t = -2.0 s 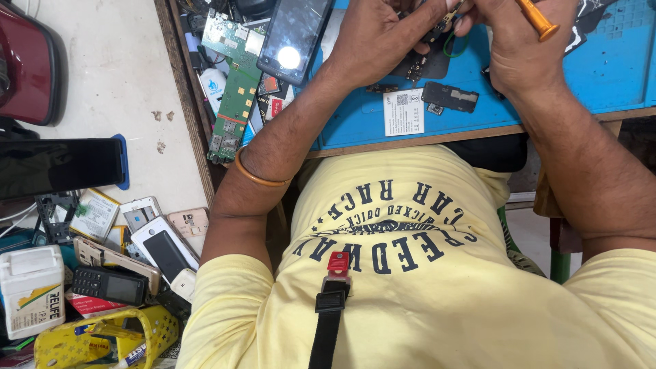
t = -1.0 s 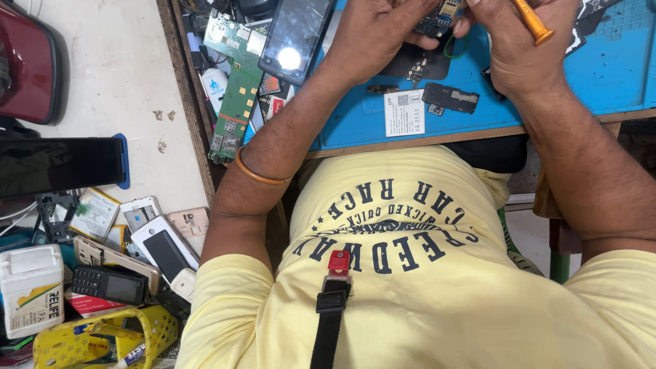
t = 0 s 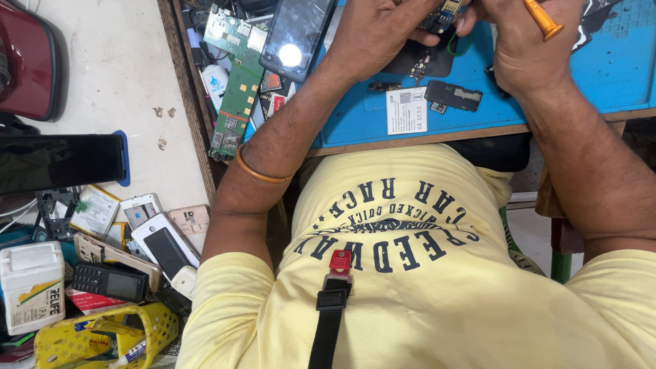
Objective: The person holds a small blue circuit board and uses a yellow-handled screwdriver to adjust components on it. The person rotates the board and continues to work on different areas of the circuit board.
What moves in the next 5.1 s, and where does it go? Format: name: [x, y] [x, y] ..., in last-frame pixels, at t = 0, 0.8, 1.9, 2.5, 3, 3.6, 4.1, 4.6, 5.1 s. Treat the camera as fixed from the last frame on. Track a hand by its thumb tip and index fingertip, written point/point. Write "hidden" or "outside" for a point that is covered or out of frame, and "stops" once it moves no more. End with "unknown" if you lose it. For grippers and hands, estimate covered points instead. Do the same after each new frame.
small blue circuit board: [450, 6] [451, 10] [454, 11] [452, 11] [452, 7] [457, 9] [448, 8] [428, 13] [425, 14]
yellow-handled screwdriver: [533, 8] [527, 15] [519, 24] [515, 26] [536, 5] [536, 8] [532, 11] [543, 34] [526, 33]
left hand: outside outside/[449, 4] [445, 2]/[448, 12] [443, 1]/[451, 4] outside [440, 0]/[451, 2] outside [420, 2]/[431, 2] outside/[429, 8]
right hand: outside/[474, 5] outside/[472, 11] [481, 4]/[472, 12] [480, 5]/[471, 13] outside outside/[473, 6] [487, 1]/[477, 10] [513, 6]/[488, 11] [497, 15]/[472, 7]

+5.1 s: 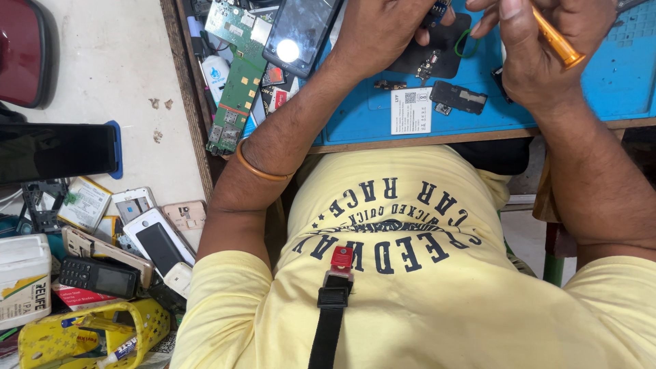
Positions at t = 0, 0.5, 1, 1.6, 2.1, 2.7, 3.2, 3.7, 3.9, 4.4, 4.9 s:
small blue circuit board: [439, 6] [439, 5] [443, 5] outside outside hidden hidden hidden hidden outside outside
yellow-handled screwdriver: [546, 31] [552, 32] [557, 33] [547, 31] [532, 31] [492, 49] [482, 52] [551, 25] [577, 14] outside outside
left hand: outside/[443, 0] outside outside/[448, 5] outside/[446, 8] outside/[447, 4] outside/[439, 13] outside/[428, 12] outside/[429, 21] outside/[427, 19] outside unknown
right hand: [518, 11]/[491, 1] [521, 13]/[496, 1] outside [516, 1]/outside outside [480, 7]/outside [468, 11]/[459, 5] unknown

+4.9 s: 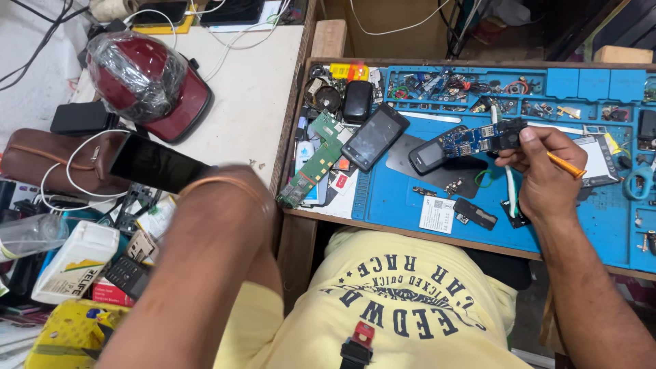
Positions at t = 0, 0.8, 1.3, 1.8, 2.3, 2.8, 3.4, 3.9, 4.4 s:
small blue circuit board: [482, 139] [479, 142] [465, 152] [476, 126] [468, 120] [467, 127] [467, 127] [470, 128] [460, 135]
yellow-handled screwdriver: [556, 160] [551, 171] [539, 183] [542, 173] [506, 176] stops
right hand: [526, 131]/[516, 137] [515, 144]/[510, 151] [508, 157]/[501, 161] [512, 148]/[507, 149] [477, 161]/[479, 159] [482, 156]/[482, 155] [481, 157]/[483, 155] [485, 155]/[485, 155] [480, 159]/[478, 159]

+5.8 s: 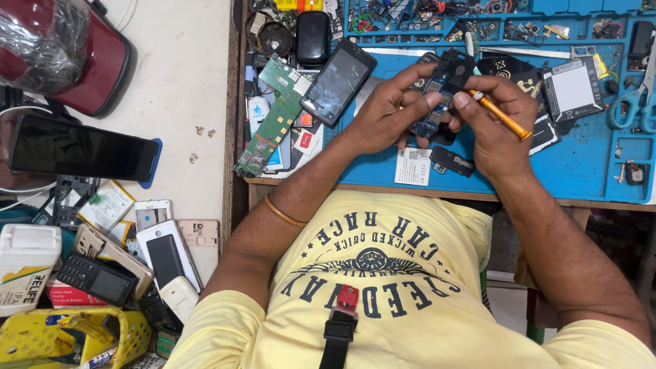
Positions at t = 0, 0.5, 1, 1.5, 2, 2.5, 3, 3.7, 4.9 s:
small blue circuit board: [441, 93] [439, 92] [442, 91] [444, 93] [438, 83] [423, 66] [427, 74] [427, 74] [435, 87]
yellow-handled screwdriver: [495, 111] [491, 113] [490, 114] [494, 119] [490, 116] [495, 126] [471, 127] [470, 128] [471, 133]
left hand: [432, 101]/[442, 68] [437, 104]/[444, 73] [441, 107]/[447, 73] [442, 111]/[448, 91] [436, 102]/[437, 96] [419, 81]/[424, 79] [422, 86]/[425, 88] [423, 87]/[427, 90] [431, 100]/[429, 84]
right hand: [462, 98]/[461, 86] [453, 103]/[460, 92] [456, 104]/[463, 94] [458, 106]/[467, 99] [458, 102]/[461, 95] [488, 102]/[459, 104] [453, 115]/[455, 102] [447, 112]/[450, 105] [455, 115]/[452, 104]

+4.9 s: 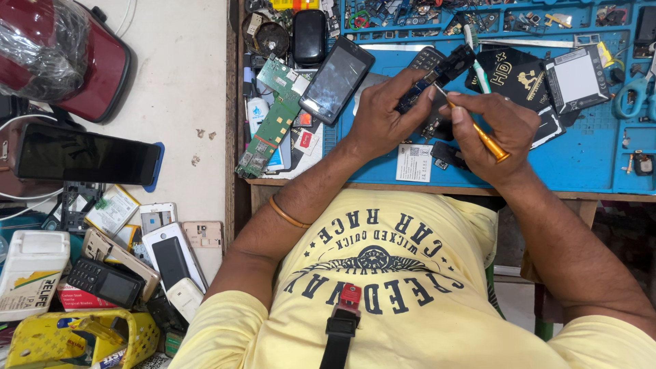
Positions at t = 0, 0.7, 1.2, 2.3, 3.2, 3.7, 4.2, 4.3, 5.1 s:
small blue circuit board: [435, 80] [430, 82] [428, 82] [427, 80] [419, 57] stops
yellow-handled screwdriver: [474, 126] [461, 132] [463, 133] [475, 123] [505, 106] [498, 107] stops
left hand: [431, 93]/[429, 77] [427, 98]/[424, 76] [425, 97]/[421, 78] [426, 96]/[424, 78] [413, 77]/[421, 66] [416, 70]/[421, 57] [418, 71]/[425, 58] [418, 70]/[425, 58] [424, 72]/[426, 67]
right hand: [456, 108]/[453, 96] [448, 105]/[447, 107] [448, 110]/[446, 103] [458, 98]/[453, 98] [487, 85]/[478, 85] [476, 86]/[468, 86] [470, 87]/[464, 87] stops

